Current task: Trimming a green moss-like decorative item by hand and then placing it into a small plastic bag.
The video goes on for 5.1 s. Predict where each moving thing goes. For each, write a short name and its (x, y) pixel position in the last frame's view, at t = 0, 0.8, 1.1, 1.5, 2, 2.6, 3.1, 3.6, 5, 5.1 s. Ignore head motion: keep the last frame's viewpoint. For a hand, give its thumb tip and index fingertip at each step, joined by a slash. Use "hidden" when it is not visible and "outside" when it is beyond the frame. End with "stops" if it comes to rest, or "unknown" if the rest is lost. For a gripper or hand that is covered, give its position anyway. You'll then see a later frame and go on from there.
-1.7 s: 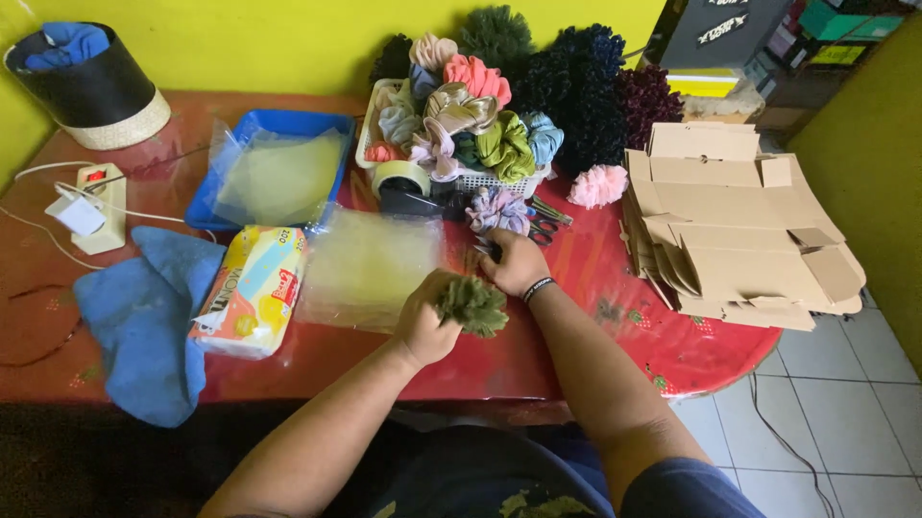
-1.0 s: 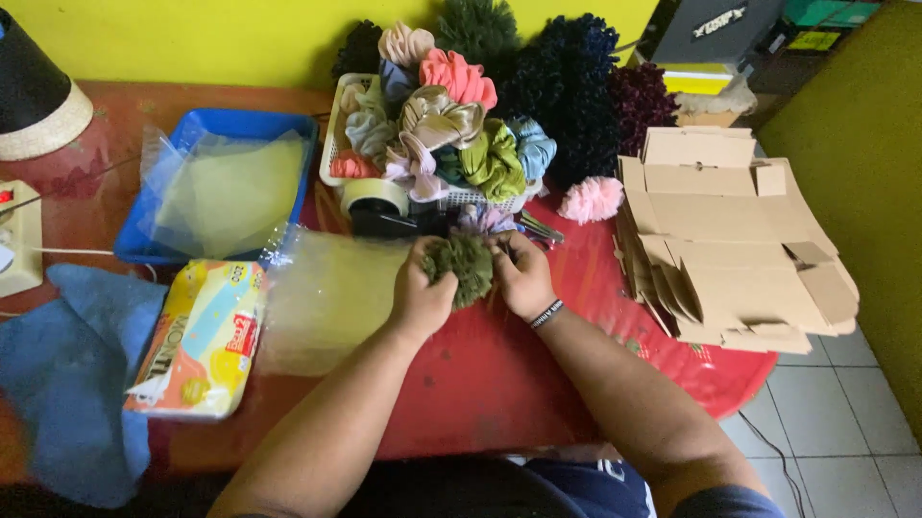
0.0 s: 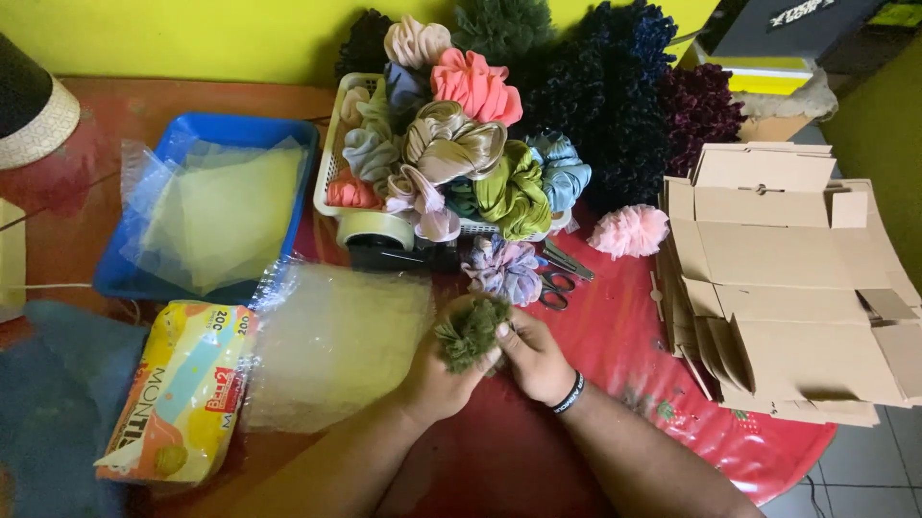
olive green fluffy scrunchie: (471, 331) (455, 320) (456, 325) stops
small black thread snips: (528, 313) (523, 302) (515, 310) (512, 316) (512, 324) (508, 329) (509, 329) (512, 329) (499, 343) (496, 346)
left hand: (501, 345)/(486, 297) (468, 325)/(459, 293) (466, 320)/(468, 308) (470, 321)/(472, 307) (470, 320)/(474, 309) (471, 322)/(474, 315) (471, 323)/(474, 316) (472, 324)/(473, 317) (445, 305)/(456, 293) (446, 306)/(456, 294)
right hand: (501, 320)/(490, 334) (515, 313)/(515, 273) (508, 317)/(502, 280) (503, 319)/(497, 294) (497, 325)/(495, 305) (489, 330)/(489, 314) (489, 326)/(494, 317) (488, 324)/(492, 320) (480, 345)/(479, 326) (479, 350)/(477, 330)

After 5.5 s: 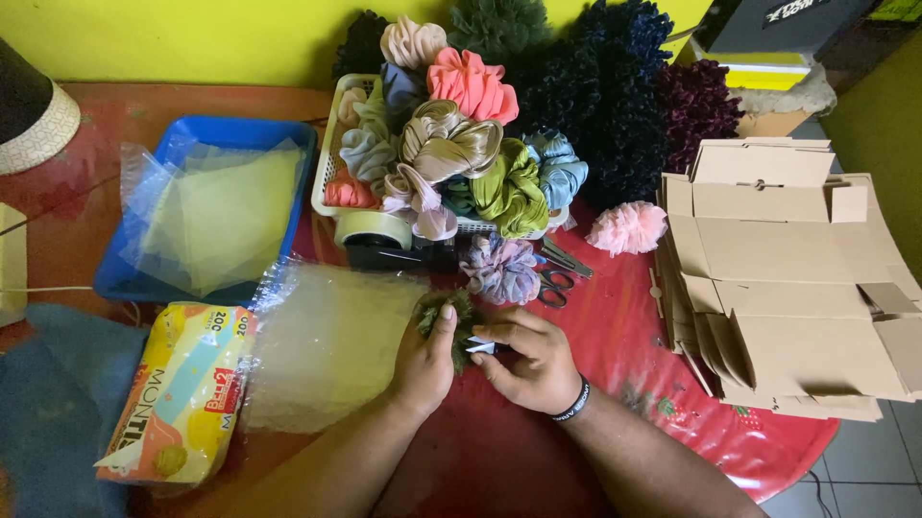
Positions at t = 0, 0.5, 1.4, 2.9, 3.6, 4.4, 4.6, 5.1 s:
small black thread snips: (491, 347) (498, 342) (521, 331) (509, 327) (515, 325) (508, 330) stops
left hand: (444, 306)/(455, 297) (449, 308)/(458, 299) (446, 311)/(459, 293) (474, 327)/(464, 308) (467, 322)/(469, 308) (473, 328)/(472, 315) stops
right hand: (476, 350)/(472, 332) (483, 343)/(479, 332) (489, 336)/(496, 303) (488, 337)/(488, 302) (502, 323)/(497, 289) (491, 328)/(493, 319) stops

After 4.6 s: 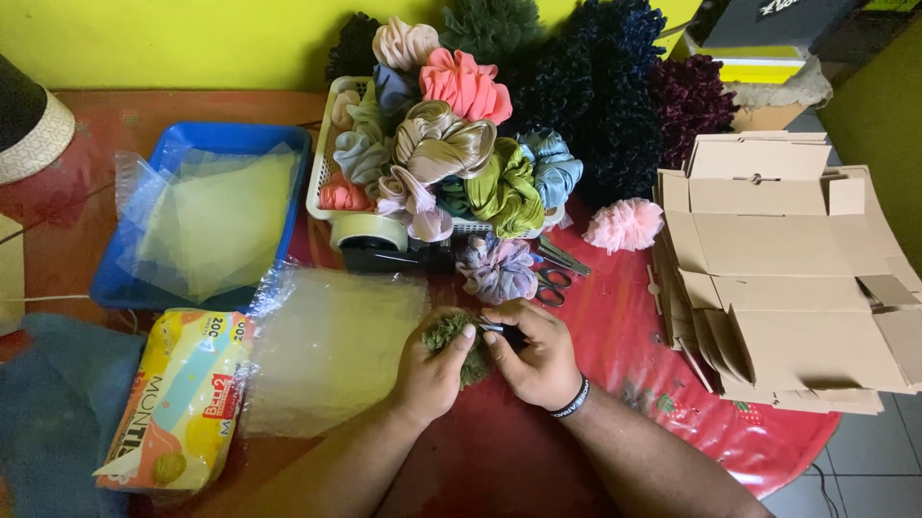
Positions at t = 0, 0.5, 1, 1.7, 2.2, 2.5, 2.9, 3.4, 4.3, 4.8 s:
olive green fluffy scrunchie: (457, 344) (457, 343) (457, 344) (461, 334) (461, 334) (475, 350) (468, 348) (458, 326) (499, 314) (474, 329)
small black thread snips: (503, 331) (504, 332) (517, 324) (518, 314) (514, 300) (506, 304) (496, 313) (519, 291) (546, 297) (518, 310)
left hand: (469, 329)/(468, 317) (469, 328)/(468, 316) (471, 330)/(468, 317) (463, 326)/(456, 290) (456, 330)/(457, 299) (480, 347)/(493, 313) (467, 340)/(480, 308) (436, 317)/(446, 298) (487, 355)/(492, 331) (473, 332)/(468, 320)
right hand: (486, 328)/(490, 322) (487, 327)/(489, 323) (500, 316)/(499, 315) (518, 311)/(501, 306) (507, 309)/(511, 291) (494, 308)/(507, 287) (476, 329)/(480, 302) (519, 296)/(505, 303) (515, 295)/(528, 272) (497, 324)/(496, 302)

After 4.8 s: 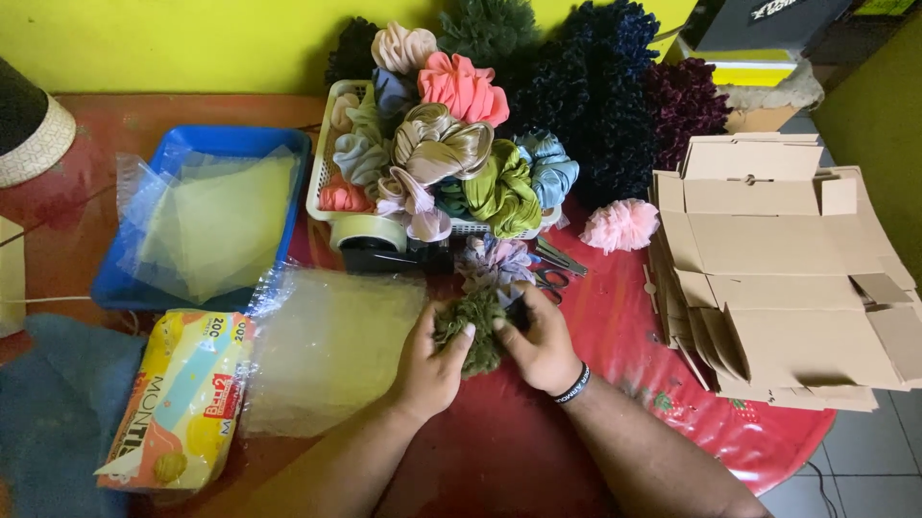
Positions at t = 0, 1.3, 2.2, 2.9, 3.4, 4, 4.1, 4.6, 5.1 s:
olive green fluffy scrunchie: (473, 328) (451, 341) (454, 345) (458, 356) (459, 355) (461, 360) (461, 360) (459, 330) (473, 320)
small black thread snips: (516, 309) (519, 310) (506, 328) (501, 334) (500, 334) (507, 331) (507, 333) (497, 329) (517, 319)
left hand: (472, 330)/(466, 319) (462, 331)/(445, 307) (465, 332)/(454, 305) (467, 337)/(458, 321) (469, 338)/(460, 324) (467, 338)/(463, 307) (467, 339)/(463, 307) (439, 314)/(450, 284) (464, 325)/(451, 298)
right hand: (495, 323)/(494, 302) (509, 309)/(502, 293) (489, 327)/(483, 317) (484, 334)/(483, 327) (483, 333)/(482, 331) (488, 329)/(484, 327) (487, 329)/(485, 329) (464, 357)/(476, 313) (477, 353)/(492, 304)

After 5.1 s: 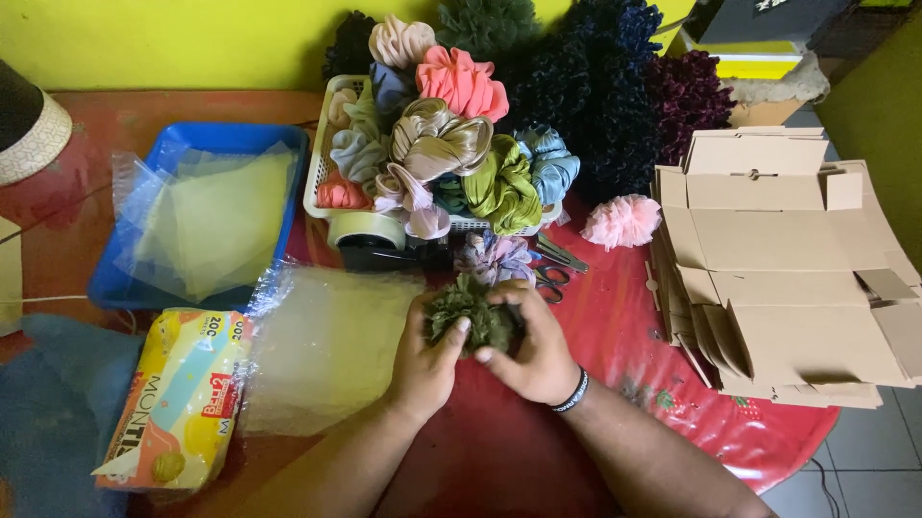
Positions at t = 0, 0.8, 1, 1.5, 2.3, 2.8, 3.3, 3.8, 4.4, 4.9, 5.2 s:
olive green fluffy scrunchie: (471, 318) (476, 329) (476, 328) (470, 325) (461, 342) (459, 349) (458, 349) (461, 349) (452, 338) stops
left hand: (462, 323)/(449, 296) (473, 331)/(470, 312) (473, 329)/(471, 310) (460, 319)/(463, 306) (464, 328)/(466, 314) (466, 332)/(470, 323) (471, 337)/(467, 322) (472, 335)/(468, 323) (443, 308)/(451, 305) (460, 323)/(450, 304) (459, 329)/(450, 308)
right hand: (475, 352)/(491, 302) (485, 331)/(490, 291) (479, 338)/(487, 289) (469, 338)/(475, 296) (501, 314)/(483, 302) (490, 323)/(482, 320) (485, 321)/(484, 325) (497, 309)/(493, 315) (494, 318)/(494, 318) (504, 311)/(500, 311) (498, 315)/(493, 319)

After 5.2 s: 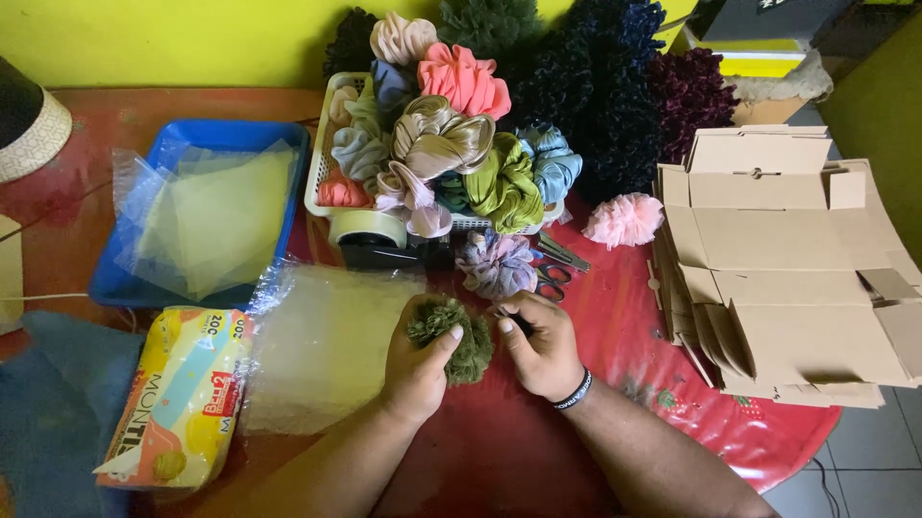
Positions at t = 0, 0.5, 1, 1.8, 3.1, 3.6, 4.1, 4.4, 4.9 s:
small black thread snips: (517, 321) (511, 327) (523, 321) (511, 325) (513, 324) (498, 333) (498, 333) (506, 327) (517, 323)
left hand: (462, 328)/(453, 307) (452, 319)/(443, 300) (457, 320)/(447, 304) (455, 320)/(446, 302) (450, 316)/(463, 292) (438, 311)/(444, 289) stops
right hand: (501, 315)/(496, 318) (492, 324)/(491, 326) (507, 312)/(501, 317) (494, 319)/(493, 325) (501, 323)/(501, 326) (486, 339)/(492, 331) (491, 333)/(496, 329) (492, 330)/(499, 325) (503, 320)/(500, 321)

